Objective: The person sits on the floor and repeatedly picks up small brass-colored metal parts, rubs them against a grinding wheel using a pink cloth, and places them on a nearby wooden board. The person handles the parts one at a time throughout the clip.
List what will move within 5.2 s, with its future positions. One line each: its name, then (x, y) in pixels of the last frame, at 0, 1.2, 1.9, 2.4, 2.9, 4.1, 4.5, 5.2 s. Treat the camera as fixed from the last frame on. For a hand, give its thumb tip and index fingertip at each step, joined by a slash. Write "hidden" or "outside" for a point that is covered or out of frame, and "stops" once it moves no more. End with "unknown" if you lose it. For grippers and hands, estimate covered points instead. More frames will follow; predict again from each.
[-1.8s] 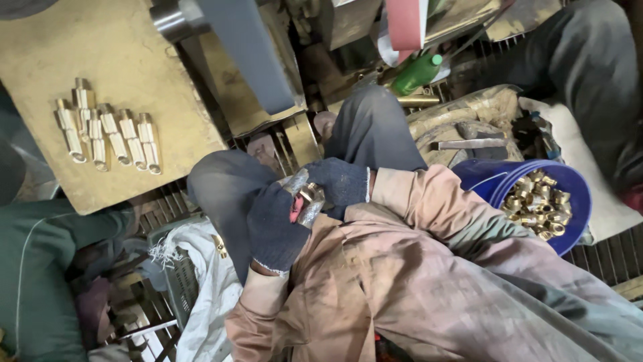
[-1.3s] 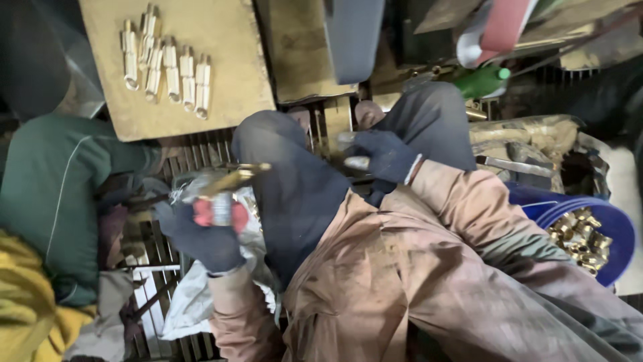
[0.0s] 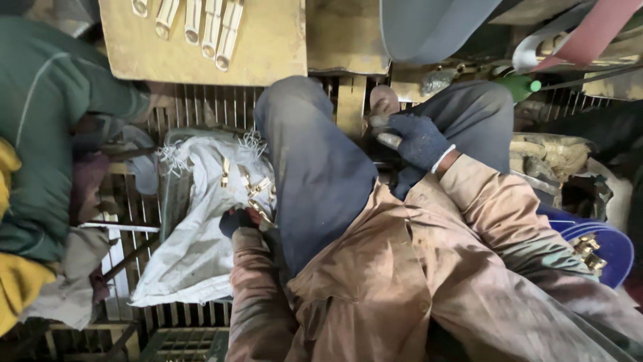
brass faucet body: (229, 33) (251, 25) (245, 96) (401, 144) (432, 121) (409, 70) (415, 74) (409, 70)
pink cloth: (253, 215) (223, 83) (265, 140) (384, 178) (392, 157) (367, 106) (371, 107) (367, 103)
left hand: (239, 200)/(242, 204) (251, 40)/(251, 35) (263, 111)/(262, 101) (394, 150)/(396, 131) (403, 131)/(406, 127) (382, 76)/(383, 68) (377, 78)/(378, 71) (372, 76)/(369, 76)
right hand: (381, 139)/(380, 128) (395, 136)/(392, 124) (399, 138)/(393, 126) (429, 168)/(426, 135) (470, 135)/(462, 106) (453, 60)/(444, 58) (462, 70)/(454, 58) (458, 67)/(449, 59)

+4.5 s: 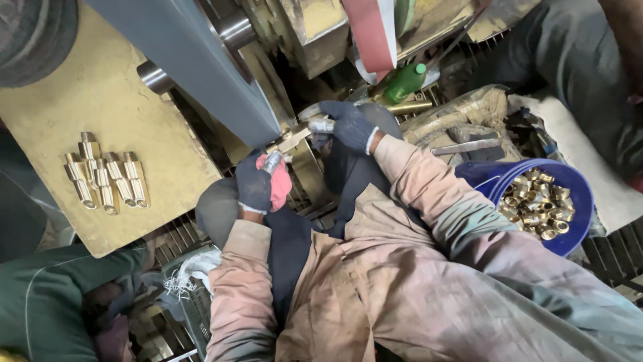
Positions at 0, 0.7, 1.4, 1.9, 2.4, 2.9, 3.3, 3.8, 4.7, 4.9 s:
brass faucet body: (294, 139) (288, 138) (284, 143) (283, 167) (270, 147) (267, 148) (264, 152) (286, 168) (308, 204) (306, 187)
pink cloth: (278, 181) (276, 179) (280, 180) (270, 207) (261, 187) (268, 186) (273, 183) (282, 218) (288, 237) (284, 230)
left hand: (269, 158)/(267, 152) (267, 157)/(265, 159) (272, 153)/(274, 151) (256, 175)/(261, 170) (243, 156)/(251, 148) (247, 159)/(253, 150) (261, 163)/(258, 154) (269, 186)/(271, 169) (272, 211)/(281, 199) (268, 205)/(274, 195)
right hand: (311, 124)/(303, 118) (305, 125)/(301, 121) (284, 144)/(295, 137) (300, 177)/(294, 150) (290, 137)/(286, 131) (288, 125)/(280, 127) (279, 128)/(272, 135) (308, 153)/(296, 143) (332, 197)/(314, 188) (330, 192)/(310, 171)

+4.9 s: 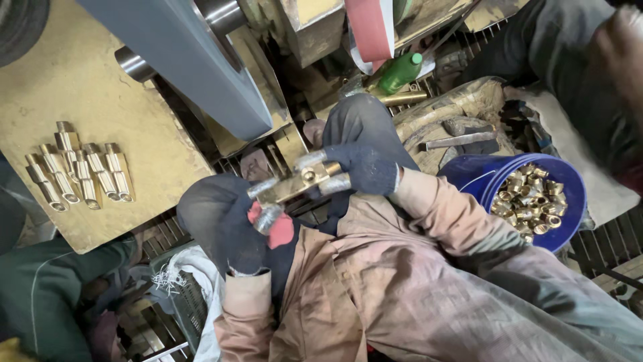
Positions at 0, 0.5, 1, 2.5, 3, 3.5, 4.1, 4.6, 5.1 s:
brass faucet body: (298, 183) (275, 134) (273, 133) (249, 151) (246, 149) (253, 146) (280, 187) (305, 202) (289, 178)
pink cloth: (276, 227) (257, 180) (258, 173) (237, 193) (246, 189) (261, 177) (276, 235) (289, 247) (271, 227)
left hand: (259, 201)/(266, 191) (236, 149)/(246, 154) (238, 144)/(251, 142) (209, 165)/(222, 161) (218, 166)/(229, 165) (247, 155)/(241, 158) (248, 213)/(258, 200) (255, 213)/(274, 202) (268, 202)/(266, 181)
right hand: (323, 189)/(303, 168) (290, 131)/(281, 119) (282, 134)/(276, 119) (272, 142)/(267, 148) (267, 135)/(258, 141) (266, 130)/(251, 136) (310, 174)/(293, 161) (326, 208)/(306, 180) (311, 181)/(297, 160)

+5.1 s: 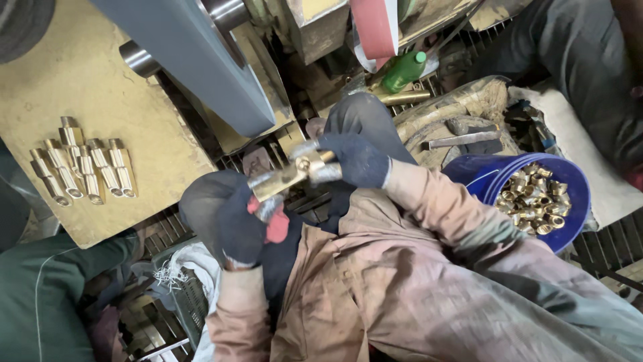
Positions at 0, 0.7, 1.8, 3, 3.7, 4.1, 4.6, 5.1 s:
brass faucet body: (291, 175) (277, 131) (312, 190) (287, 132) (287, 131) stops
pink cloth: (273, 223) (264, 179) (287, 230) (276, 168) stops
left hand: (271, 198)/(269, 178) (242, 144)/(246, 154) (279, 207)/(281, 191) (274, 138)/(277, 133) (268, 137)/(278, 130) (263, 136)/(274, 130) (253, 133)/(268, 128) (262, 137)/(271, 128)
right hand: (314, 178)/(300, 156) (288, 126)/(283, 117) (332, 204)/(314, 174) (294, 135)/(294, 115) (297, 132)/(295, 113) (296, 130)/(296, 113) (288, 126)/(293, 112) (290, 123)/(298, 112)

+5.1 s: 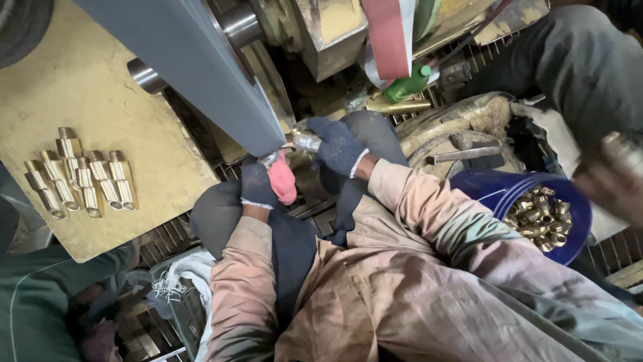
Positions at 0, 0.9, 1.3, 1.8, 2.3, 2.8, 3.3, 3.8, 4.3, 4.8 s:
brass faucet body: (289, 142) (288, 140) (323, 174) (342, 213) (328, 200) (285, 145) (282, 153) (289, 169) stops
pink cloth: (281, 179) (281, 177) (291, 209) (306, 248) (293, 242) (268, 191) (268, 193) (276, 194) stops
left hand: (266, 148)/(275, 139) (266, 147)/(276, 138) (284, 183)/(290, 176) (307, 228)/(309, 218) (291, 219)/(292, 202) (254, 163)/(258, 158) (253, 163)/(263, 162) (273, 172)/(275, 166) (270, 166)/(271, 162) (277, 173)/(272, 164)
right hand: (299, 139)/(306, 126) (299, 138)/(305, 130) (343, 189)/(333, 163) (370, 201)/(352, 181) (352, 211)/(336, 179) (302, 143)/(292, 130) (302, 157)/(303, 151) (299, 195)/(298, 176) (296, 190)/(290, 172) (302, 188)/(292, 175)

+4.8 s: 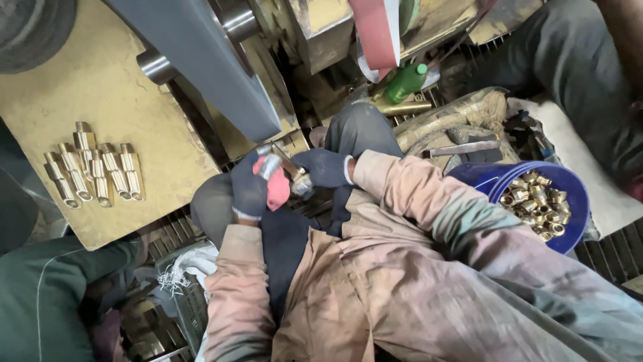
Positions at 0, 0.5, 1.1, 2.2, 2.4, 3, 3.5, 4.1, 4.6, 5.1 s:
brass faucet body: (287, 164) (309, 204) (299, 213) (294, 213) (303, 195) (300, 137) (296, 161) (247, 219) (191, 274) (252, 285)
pink cloth: (275, 186) (294, 225) (289, 244) (278, 246) (280, 230) (283, 176) (276, 193) (244, 242) (202, 298) (259, 295)
left hand: (277, 165)/(272, 157) (311, 225)/(298, 205) (292, 233)/(279, 208) (262, 228)/(261, 208) (270, 208)/(273, 191) (278, 151)/(284, 148) (269, 166)/(278, 159) (198, 227)/(216, 205) (164, 302)/(169, 286) (250, 287)/(255, 288)
right hand: (301, 181)/(292, 168) (308, 201)/(298, 201) (308, 222)/(296, 205) (312, 225)/(294, 190) (321, 206)/(309, 175) (308, 144)/(307, 121) (307, 180)/(305, 150) (301, 197)/(291, 181) (295, 192)/(290, 185) (295, 194)/(289, 184)

